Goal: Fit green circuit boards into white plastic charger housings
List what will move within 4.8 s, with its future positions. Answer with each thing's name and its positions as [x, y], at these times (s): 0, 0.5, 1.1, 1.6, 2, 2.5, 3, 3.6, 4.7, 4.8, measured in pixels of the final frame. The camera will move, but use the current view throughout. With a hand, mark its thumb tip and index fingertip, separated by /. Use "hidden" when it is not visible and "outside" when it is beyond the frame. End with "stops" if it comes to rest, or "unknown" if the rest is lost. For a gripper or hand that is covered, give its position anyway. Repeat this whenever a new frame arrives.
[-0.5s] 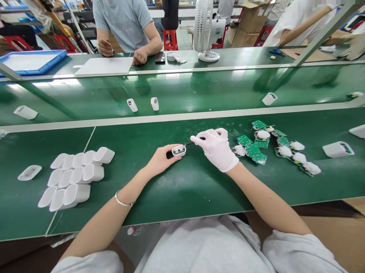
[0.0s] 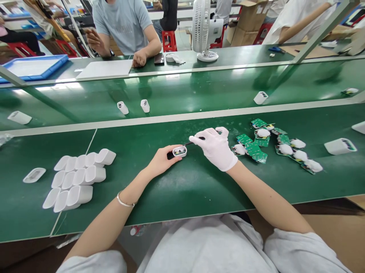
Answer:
white charger housing: [180, 152] [180, 153] [182, 155] [158, 170] [209, 98] [173, 99] stops
white charger housing: [106, 157] [106, 157] [106, 157] [132, 151] [157, 146] [170, 149] [169, 149] [170, 149] [177, 159] [177, 159]
black tweezers: [195, 141] [194, 143] [197, 142] [208, 143] stops
green circuit board: [258, 124] [258, 124] [258, 124] [258, 124] [258, 124] [258, 124] [194, 173] [193, 162] [185, 160] [185, 160]
left hand: [182, 157]/[183, 147] [182, 158]/[183, 147] [181, 160]/[183, 146] [103, 159]/[107, 153] [163, 144]/[161, 139] [173, 153]/[172, 137] [173, 154]/[172, 136] [176, 155]/[170, 135] [181, 161]/[184, 151] [181, 161]/[184, 151]
right hand: [205, 141]/[190, 140] [203, 143]/[189, 142] [209, 142]/[199, 143] [177, 158]/[170, 159] [191, 107]/[191, 104] [246, 125]/[252, 122] [198, 165]/[192, 163] [199, 166]/[188, 150] [192, 165]/[182, 158] [192, 165]/[182, 158]

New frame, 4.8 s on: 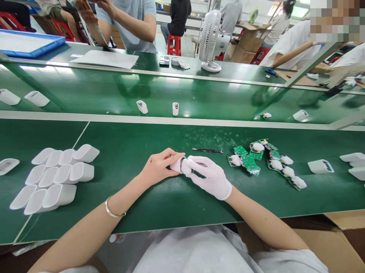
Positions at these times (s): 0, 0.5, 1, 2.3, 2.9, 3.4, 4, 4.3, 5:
white charger housing: [177, 165] [176, 165] [183, 169] [208, 155] [209, 132] [211, 123] [215, 112] stops
white charger housing: [87, 153] [87, 153] [87, 153] [87, 153] [88, 152] [98, 146] [162, 151] [172, 162] [173, 165]
green circuit board: [266, 115] [266, 115] [266, 115] [266, 115] [266, 115] [266, 115] [183, 129] [177, 170] [183, 167]
left hand: [180, 167]/[184, 156] [182, 169]/[184, 157] [186, 177]/[188, 162] [170, 157]/[173, 147] [94, 156]/[78, 154] [105, 146]/[101, 149] [170, 158]/[166, 146] [175, 167]/[174, 158] [176, 166]/[180, 157]
right hand: [192, 172]/[183, 164] [191, 172]/[182, 165] [188, 173]/[185, 151] [206, 146]/[201, 148] [208, 127]/[204, 133] unknown

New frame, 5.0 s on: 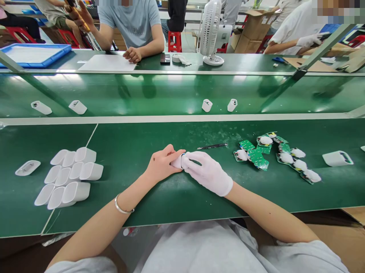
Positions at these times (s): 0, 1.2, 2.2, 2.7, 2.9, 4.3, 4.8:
white charger housing: [178, 162] [182, 161] [183, 165] [188, 168] [186, 165] stops
black tweezers: [213, 146] [213, 146] [213, 146] [213, 146] [213, 146] [202, 152] [205, 152]
green circuit board: [185, 162] [211, 163] [197, 167] [202, 170] [199, 166] [193, 170] [195, 169]
left hand: [181, 163]/[185, 154] [180, 161]/[184, 152] [186, 165]/[187, 156] [192, 173]/[193, 161] [188, 170]/[191, 159] [186, 171]/[184, 169] [187, 171]/[187, 168]
right hand: [191, 166]/[183, 165] [196, 166]/[194, 155] [186, 174]/[187, 171] [185, 168]/[182, 156] [197, 157]/[193, 149] [194, 157]/[187, 159] [198, 157]/[193, 159]

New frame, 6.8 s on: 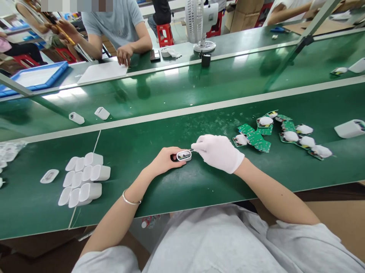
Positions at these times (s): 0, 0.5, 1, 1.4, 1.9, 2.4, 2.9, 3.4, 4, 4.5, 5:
white charger housing: [184, 155] [175, 163] [187, 156] [187, 132] [188, 143] [203, 99] [167, 101] stops
row of white charger housings: [86, 175] [86, 175] hidden hidden hidden [94, 176] [110, 166] [122, 160] stops
black tweezers: [200, 149] [209, 150] stops
left hand: [186, 163]/[188, 156] [159, 142]/[158, 134] [108, 142]/[78, 150] [108, 152]/[90, 157] [109, 157]/[91, 156] [98, 161]/[88, 161] [123, 166]/[114, 155] [92, 171]/[56, 172] [120, 169]/[95, 163] [122, 157]/[96, 152] [98, 188]/[64, 182]
right hand: [199, 148]/[197, 150] [183, 162]/[176, 161] [196, 138]/[190, 142] [207, 125]/[203, 126] [205, 125]/[203, 126] [207, 96]/[208, 96] [202, 142]/[195, 133] [219, 159]/[212, 154] [220, 162]/[212, 158] [221, 162]/[213, 160] [253, 123]/[246, 119]

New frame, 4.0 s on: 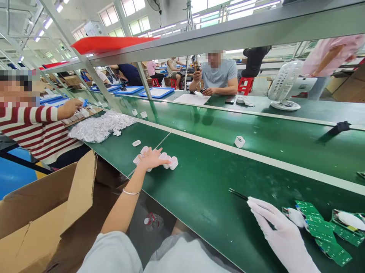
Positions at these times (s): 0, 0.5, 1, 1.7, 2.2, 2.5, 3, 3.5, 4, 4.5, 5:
white charger housing: hidden hidden [152, 166] [204, 167] [230, 171] [224, 168] [223, 177] [224, 176] [229, 183] [226, 176] [228, 180]
white charger housing: hidden hidden [143, 163] [173, 165] [194, 166] stops
white charger housing: hidden hidden [138, 160] [169, 160] [191, 160] stops
black tweezers: [241, 195] [241, 195] [241, 195] [241, 195] [241, 195] [241, 195] hidden hidden hidden [247, 187] [248, 183]
green circuit board: [356, 173] [356, 173] [356, 173] [356, 173] [301, 151] [267, 130] [235, 159] [233, 161] [234, 164] [232, 156] [233, 161]
left hand: [171, 162]/[160, 148] [178, 155]/[165, 143] [155, 163]/[145, 149] [206, 169]/[198, 157] [225, 178]/[224, 172] [224, 175]/[224, 166] [227, 180]/[231, 174] [225, 177]/[231, 173] [236, 195]/[235, 181] [228, 182]/[232, 174] [229, 187]/[233, 179]
right hand: [255, 214]/[247, 205] [255, 215]/[246, 207] [317, 202]/[309, 193] [305, 202]/[305, 197] [283, 148]/[289, 147] [258, 157]/[263, 155] [234, 183]/[234, 173] [235, 184]/[228, 176] [228, 177]/[225, 171] [251, 185]/[246, 183] [250, 182]/[240, 177]

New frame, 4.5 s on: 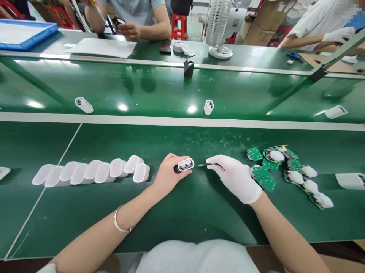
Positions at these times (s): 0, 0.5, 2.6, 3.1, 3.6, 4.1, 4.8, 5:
white charger housing: [185, 165] [188, 168] [225, 172] [219, 168] [214, 165] [214, 110] [194, 110] [194, 110]
white charger housing: [141, 173] [141, 173] [191, 177] [178, 159] [184, 165] [184, 165] [180, 161] [178, 159]
green circuit board: [254, 154] [254, 154] [254, 154] [254, 154] [254, 154] [235, 165] [200, 184] [192, 220]
left hand: [189, 171]/[191, 159] [191, 175]/[193, 164] [194, 186]/[191, 174] [184, 166]/[177, 149] [188, 173]/[185, 152] [188, 173]/[188, 158] [185, 169]/[184, 156] [183, 167]/[181, 153]
right hand: [211, 164]/[206, 164] [210, 163]/[199, 161] [217, 158]/[208, 157] unknown

